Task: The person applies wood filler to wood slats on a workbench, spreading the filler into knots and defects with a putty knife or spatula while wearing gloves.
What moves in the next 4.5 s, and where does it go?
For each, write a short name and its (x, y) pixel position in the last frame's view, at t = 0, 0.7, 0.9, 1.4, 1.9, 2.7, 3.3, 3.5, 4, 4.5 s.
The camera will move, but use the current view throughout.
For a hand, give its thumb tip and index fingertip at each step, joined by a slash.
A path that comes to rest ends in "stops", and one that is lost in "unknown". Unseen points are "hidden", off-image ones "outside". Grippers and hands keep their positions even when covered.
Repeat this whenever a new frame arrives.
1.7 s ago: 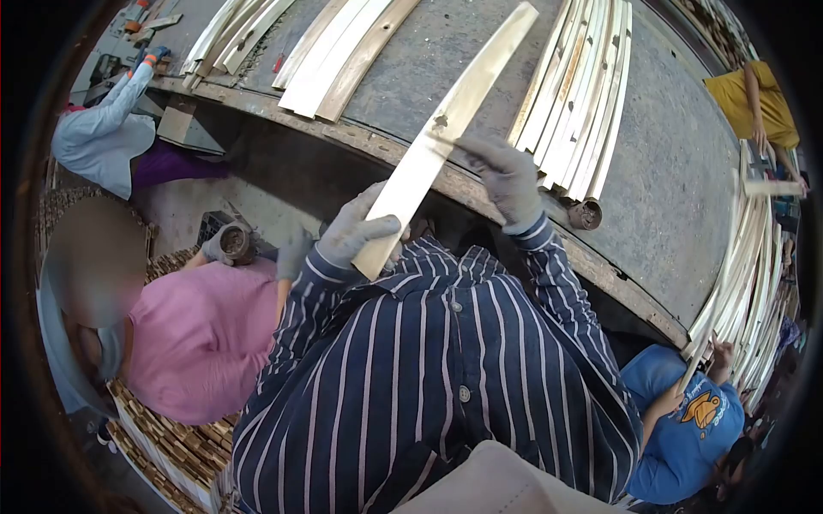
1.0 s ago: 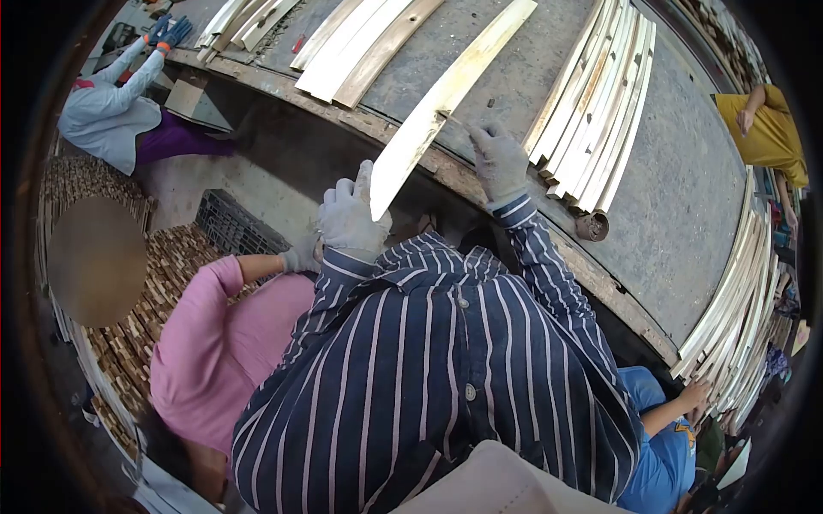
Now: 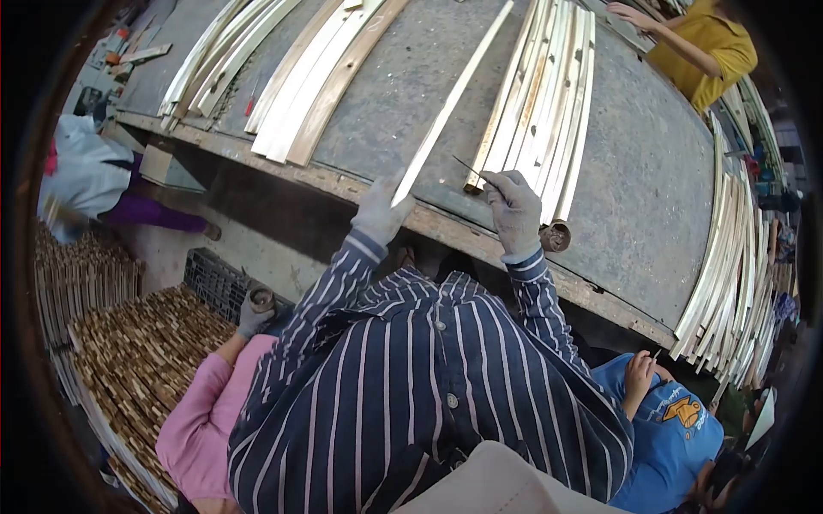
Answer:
pale wood slat: (450, 103) (504, 74) (503, 79) (493, 97) stops
brown wood slat marked 2: (342, 73) (342, 73) (342, 73) (351, 57) (373, 70) (415, 109) (420, 108) (421, 116) (390, 137) (385, 140)
narrow putty knife: (471, 170) hidden hidden hidden (599, 165) (560, 239) (565, 234) (536, 197) (403, 171) (401, 176)
left hand: (412, 201)/(402, 173) (491, 154)/(469, 122) (490, 154)/(459, 114) (333, 131)/(308, 116) (352, 165)/(324, 143) (381, 237)/(358, 193) (384, 234)/(365, 192) (382, 250)/(363, 209) (369, 267)/(338, 223) (365, 267)/(335, 223)
right hand: (487, 186)/(485, 175) (580, 174)/(583, 170) (715, 146)/(720, 143) (693, 137)/(701, 131) (609, 174)/(608, 169) (567, 248)/(568, 244) (578, 242)/(575, 244) (547, 214)/(547, 204) (428, 183)/(417, 173) (428, 192)/(417, 183)

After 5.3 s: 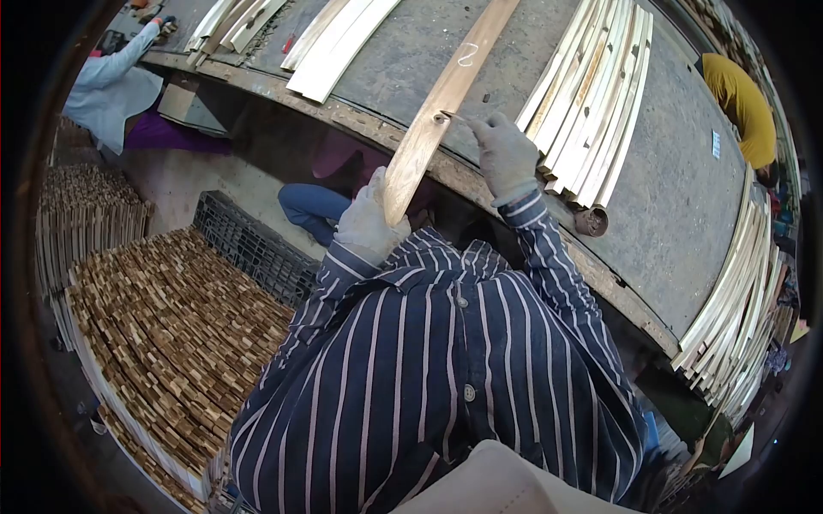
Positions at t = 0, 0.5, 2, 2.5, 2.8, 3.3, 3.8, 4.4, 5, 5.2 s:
brown wood slat marked 2: (451, 86) (428, 115) (451, 87) (452, 89) (453, 85) (449, 84) stops
narrow putty knife: (457, 118) (610, 190) (600, 228) (566, 179) (455, 121) (453, 117) (448, 127) (449, 115) (454, 115) (445, 126)
left hand: (405, 219)/(378, 168) (385, 202)/(421, 183) (400, 208)/(381, 160) (403, 211)/(380, 162) (401, 213)/(374, 158) (403, 216)/(370, 159) unknown
right hand: (480, 134)/(469, 121) (621, 202)/(621, 199) (604, 230)/(614, 236) (583, 191)/(578, 193) (484, 140)/(473, 125) (477, 134)/(468, 125) (474, 141)/(466, 131) (474, 136)/(464, 124) (480, 137)/(470, 127) (472, 139)/(464, 128)

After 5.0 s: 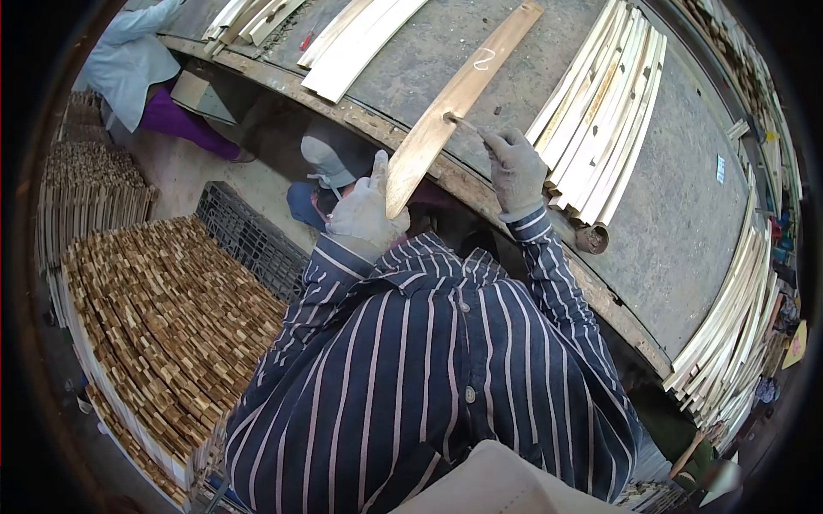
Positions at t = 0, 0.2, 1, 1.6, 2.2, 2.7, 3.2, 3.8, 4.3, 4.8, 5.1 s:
narrow putty knife: (465, 125) (456, 134) (466, 124) (464, 120) (463, 119) (448, 133) (461, 118) (455, 131) (465, 117) (446, 135) (448, 141)
left hand: (399, 215)/(376, 152) (398, 217)/(376, 152) (399, 215)/(376, 152) (401, 215)/(376, 152) (399, 217)/(377, 152) (399, 214)/(375, 151) (401, 212)/(376, 153) (398, 214)/(377, 154) (397, 215)/(376, 153) (395, 216)/(376, 157) (396, 223)/(371, 169)
right hand: (490, 148)/(480, 137) (482, 150)/(475, 139) (491, 145)/(479, 134) (489, 140)/(479, 131) (486, 139)/(476, 126) (475, 149)/(463, 131) (488, 136)/(476, 121) (488, 148)/(474, 135) (492, 142)/(474, 123) (475, 153)/(464, 134) (467, 151)/(464, 143)

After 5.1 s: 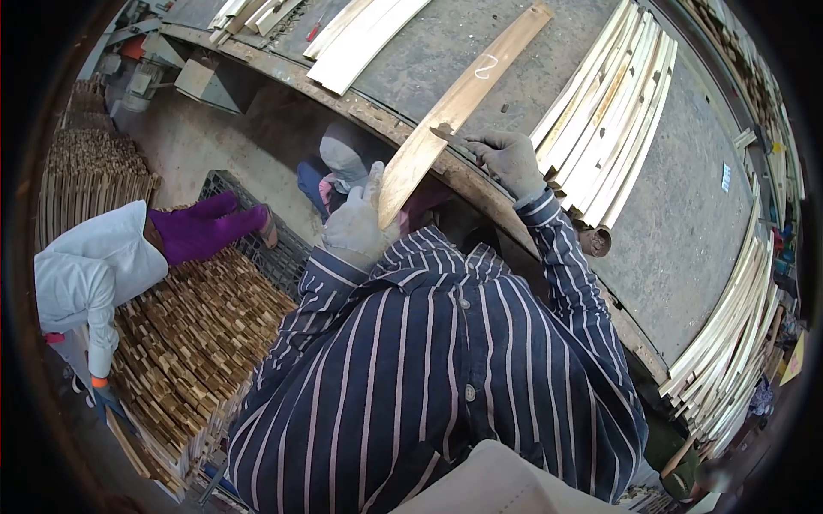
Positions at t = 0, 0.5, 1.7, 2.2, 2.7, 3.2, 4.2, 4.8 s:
brown wood slat marked 2: (459, 102) (457, 104) (439, 134) (430, 137) (384, 162) (385, 163) (380, 160) (379, 158)
narrow putty knife: (454, 137) (477, 112) (600, 244) (610, 226) (495, 77) (482, 75) stops
left hand: (398, 218)/(374, 163) (396, 219)/(371, 166) (368, 228)/(358, 189) (353, 231)/(343, 193) (308, 278)/(294, 233) (308, 278)/(297, 232) (304, 272)/(287, 224) (299, 273)/(285, 224)
right hand: (473, 148)/(470, 139) (489, 126)/(489, 117) (612, 241)/(612, 241) (618, 234)/(617, 235) (502, 81)/(499, 76) (490, 89)/(491, 85) (501, 83)/(493, 73) (500, 87)/(490, 79)

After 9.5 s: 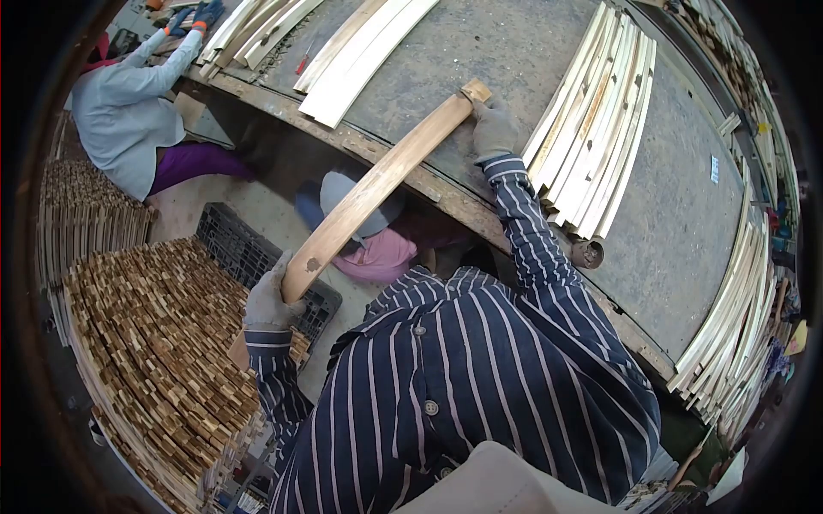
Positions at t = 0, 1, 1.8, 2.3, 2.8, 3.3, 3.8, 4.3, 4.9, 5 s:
brown wood slat marked 2: (372, 188) (371, 188) (371, 193) (361, 193) (357, 191) (352, 191) stops
narrow putty knife: (471, 99) (464, 102) (486, 90) (469, 108) (466, 104) (464, 99) (462, 95) (455, 100) stops
left hand: (295, 304)/(284, 253) (300, 302)/(285, 252) (302, 315)/(309, 287) (306, 321)/(295, 284) (296, 315)/(291, 283) (291, 312)/(283, 281) (288, 309)/(285, 276) (281, 306)/(279, 275) (283, 308)/(286, 274) (283, 307)/(286, 274)
right hand: (477, 110)/(472, 103) (476, 114)/(466, 103) (493, 106)/(490, 101) (466, 111)/(464, 102) (480, 125)/(476, 115) (480, 114)/(467, 102) (473, 106)/(467, 97) (471, 109)/(464, 105) (469, 119)/(459, 106) (470, 125)/(459, 112)

